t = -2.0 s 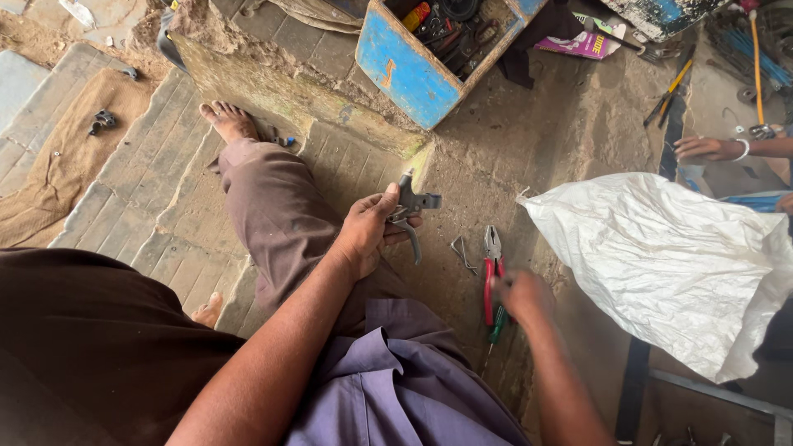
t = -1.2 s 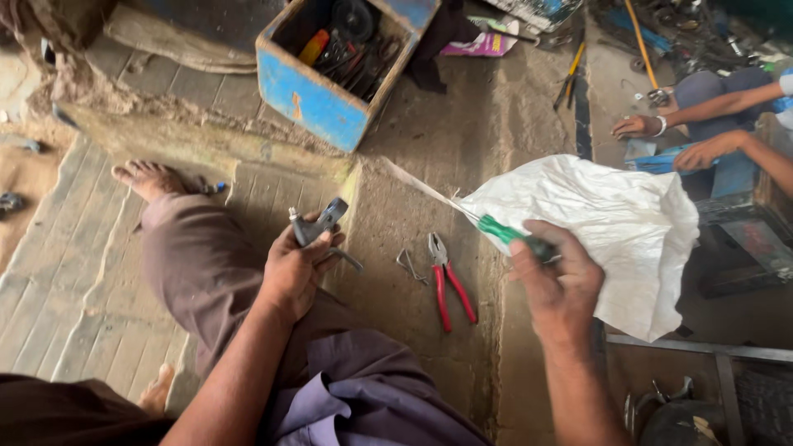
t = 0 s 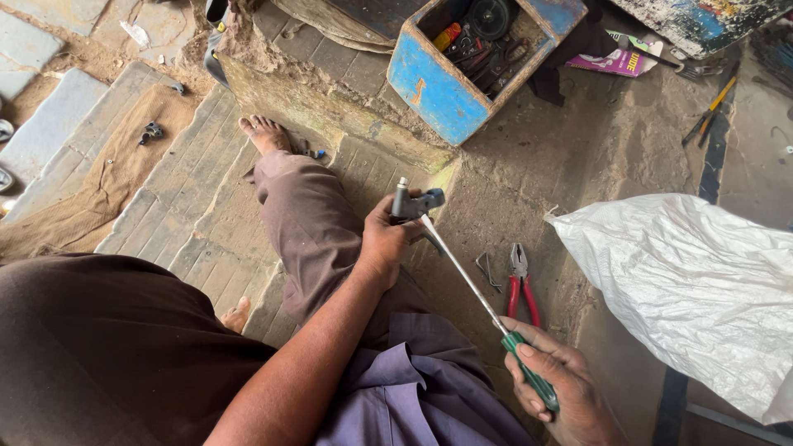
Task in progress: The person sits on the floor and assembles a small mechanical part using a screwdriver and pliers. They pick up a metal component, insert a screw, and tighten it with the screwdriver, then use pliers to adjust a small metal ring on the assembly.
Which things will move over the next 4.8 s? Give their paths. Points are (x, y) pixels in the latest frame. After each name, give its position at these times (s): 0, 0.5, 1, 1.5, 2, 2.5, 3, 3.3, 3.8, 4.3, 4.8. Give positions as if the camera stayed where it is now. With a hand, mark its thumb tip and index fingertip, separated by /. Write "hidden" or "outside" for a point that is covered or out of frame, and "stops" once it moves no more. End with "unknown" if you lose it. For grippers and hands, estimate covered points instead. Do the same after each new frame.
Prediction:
grey brake lever clamp bracket: (415, 203) (420, 206) (425, 207) (427, 216) (429, 216) (428, 218) (427, 217) (427, 217) (435, 219) (435, 216) (465, 237)
curved metal brake lever blade: (432, 240) (429, 242) (425, 244) (423, 247) (421, 250) (416, 252) (416, 251) (417, 250) (424, 249) (424, 253) hidden
green-handled screwdriver: (506, 333) (505, 334) (514, 330) (535, 313) (550, 336) (542, 340) (549, 339) (551, 343) (556, 340) (545, 339) (530, 348)
left hand: (423, 222)/(418, 195) (426, 225)/(427, 198) (427, 226)/(428, 205) (417, 232)/(428, 208) (427, 233)/(431, 209) (427, 234)/(430, 210) (424, 236)/(429, 210) (424, 236)/(432, 210) (426, 204)/(435, 223) (421, 206)/(437, 220) (456, 244)/(460, 237)
right hand: (529, 349)/(503, 325) (533, 345)/(501, 327) (539, 338)/(513, 334) (520, 347)/(520, 320) (528, 345)/(510, 328) (532, 344)/(514, 319) (531, 344)/(510, 322) (530, 348)/(505, 326) (532, 346)/(507, 329) (539, 342)/(513, 328) (497, 343)/(498, 356)

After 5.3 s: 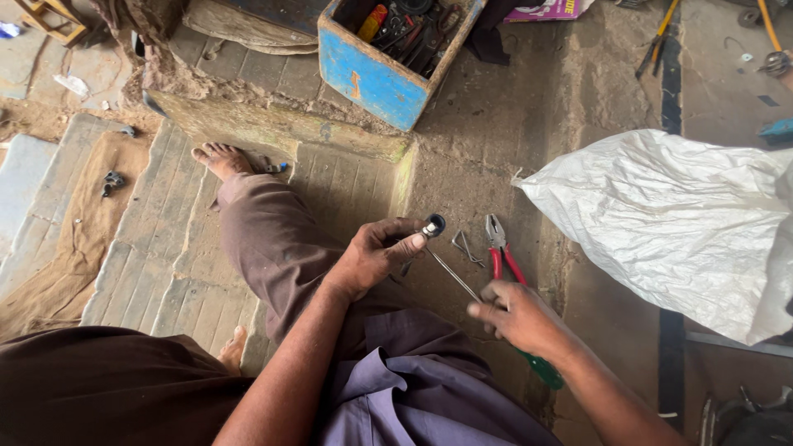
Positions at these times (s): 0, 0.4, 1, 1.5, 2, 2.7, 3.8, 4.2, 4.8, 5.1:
curved metal brake lever blade: hidden hidden (439, 267) (424, 264) (436, 274) (449, 283) (439, 272) stops
green-handled screwdriver: (491, 312) (487, 311) (469, 321) stops
left hand: (423, 242)/(426, 233) (424, 243)/(428, 234) (428, 225)/(435, 226) (420, 232)/(434, 237) (411, 229)/(423, 232) (414, 235)/(418, 238) (403, 228)/(419, 230) (406, 229)/(427, 235) (409, 235)/(430, 230) (414, 239)/(429, 229)
right hand: (472, 308)/(487, 314) (462, 297)/(467, 297) (461, 260)/(469, 258) (440, 249)/(447, 244) (458, 245)/(458, 242) (463, 267)/(462, 271) (438, 234)/(431, 230) stops

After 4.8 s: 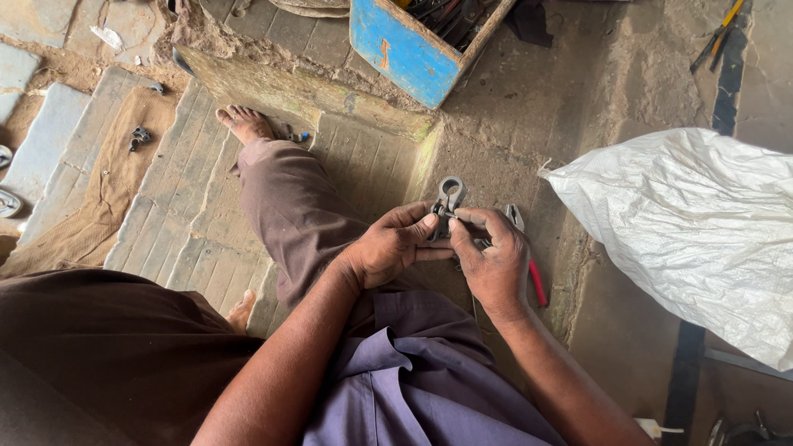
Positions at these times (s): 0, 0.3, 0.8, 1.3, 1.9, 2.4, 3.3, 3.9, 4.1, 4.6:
left hand: (433, 217)/(454, 213) (437, 222)/(454, 213) (445, 233)/(458, 218) stops
right hand: (452, 223)/(460, 213) (457, 223)/(459, 217) (466, 216)/(466, 232) (460, 223)/(459, 228) (459, 218)/(466, 226) (461, 218)/(459, 231) (461, 214)/(458, 236) (469, 209)/(465, 238) (465, 211)/(459, 230) (467, 210)/(460, 238)

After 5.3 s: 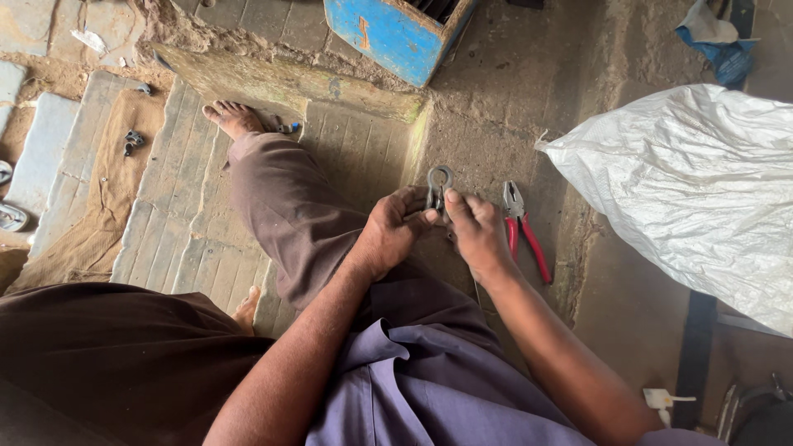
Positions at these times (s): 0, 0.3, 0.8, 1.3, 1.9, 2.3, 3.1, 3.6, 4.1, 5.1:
grey brake lever clamp bracket: (437, 190) (436, 188) (429, 182) (398, 171) (385, 186) (397, 188) (395, 197) (335, 169) (335, 177) (334, 170)
red-handled pliers: (520, 228) (520, 228) (520, 228) (509, 223) (489, 224) (451, 249) (445, 268) (496, 277) (517, 234) (465, 278)
small metal screw: hidden hidden hidden hidden hidden hidden hidden hidden (431, 186) (467, 183)
left hand: (436, 213)/(438, 193) (433, 213)/(433, 191) (426, 203)/(422, 186) (390, 182)/(407, 171) (377, 171)/(396, 186) (394, 177)/(408, 183) (418, 178)/(407, 206) (352, 149)/(352, 178) (310, 150)/(342, 148) (303, 142)/(337, 138)
right hand: (452, 193)/(449, 219) (447, 193)/(447, 211) (441, 181)/(435, 204) (490, 239)/(520, 206) (486, 267)/(493, 229) (457, 288)/(465, 276) (460, 307)/(478, 298) (512, 319)/(521, 317) (514, 259)/(527, 251) (466, 190)/(469, 175)

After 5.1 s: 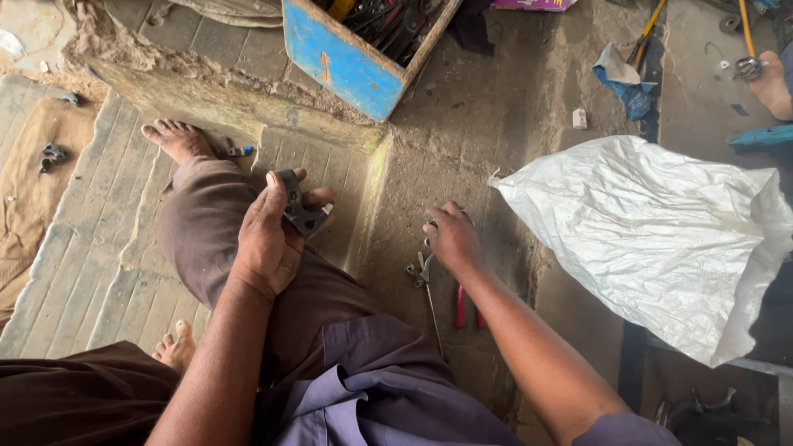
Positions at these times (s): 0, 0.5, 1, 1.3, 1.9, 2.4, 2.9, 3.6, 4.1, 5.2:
grey brake lever clamp bracket: (299, 207) (291, 203) (324, 198) (335, 217) (362, 223) (355, 208) stops
left hand: (269, 179)/(303, 174) (261, 174)/(295, 167) (269, 163)/(333, 164) (314, 186)/(347, 181) (352, 242)/(357, 206) (351, 237)/(352, 211) (350, 236)/(352, 212) (358, 259)/(357, 207) stops
right hand: (426, 225)/(429, 210) (581, 130)/(593, 123) (535, 153)/(535, 142) (371, 222)/(371, 232) (396, 210)/(389, 225) (392, 209)/(386, 202) (389, 208)/(379, 190) (402, 203)/(389, 196) (404, 182)/(386, 188) (397, 189)/(381, 183)

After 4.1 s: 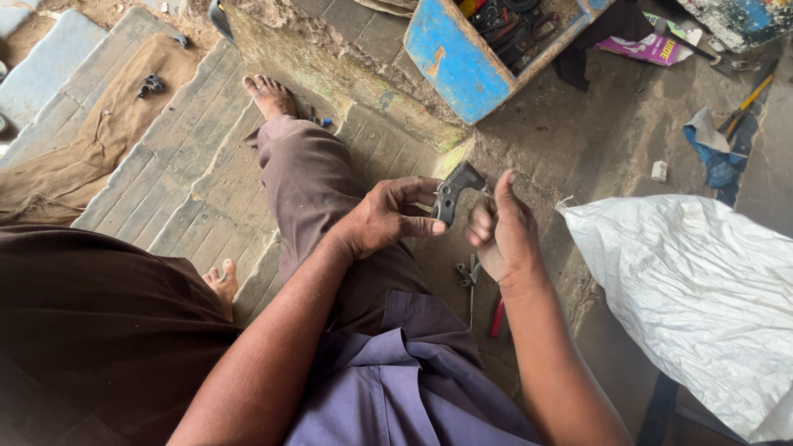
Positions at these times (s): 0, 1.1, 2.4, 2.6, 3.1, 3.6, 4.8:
grey brake lever clamp bracket: (455, 187) (455, 187) (409, 171) (409, 170) (413, 178) (424, 178) (428, 170)
curved metal brake lever blade: (471, 271) (471, 271) (493, 251) (494, 253) (482, 256) (484, 252) (510, 234)
left hand: (442, 231)/(451, 189) (439, 229)/(445, 191) (410, 172)/(416, 165) (404, 166)/(416, 169) (404, 169)/(409, 171) (397, 166)/(418, 162) (404, 170)/(408, 154)
right hand: (504, 175)/(482, 176) (503, 178)/(482, 170) (503, 252)/(486, 245) (505, 252)/(485, 243) (489, 259)/(475, 251) (486, 259)/(476, 227) (518, 225)/(505, 216)

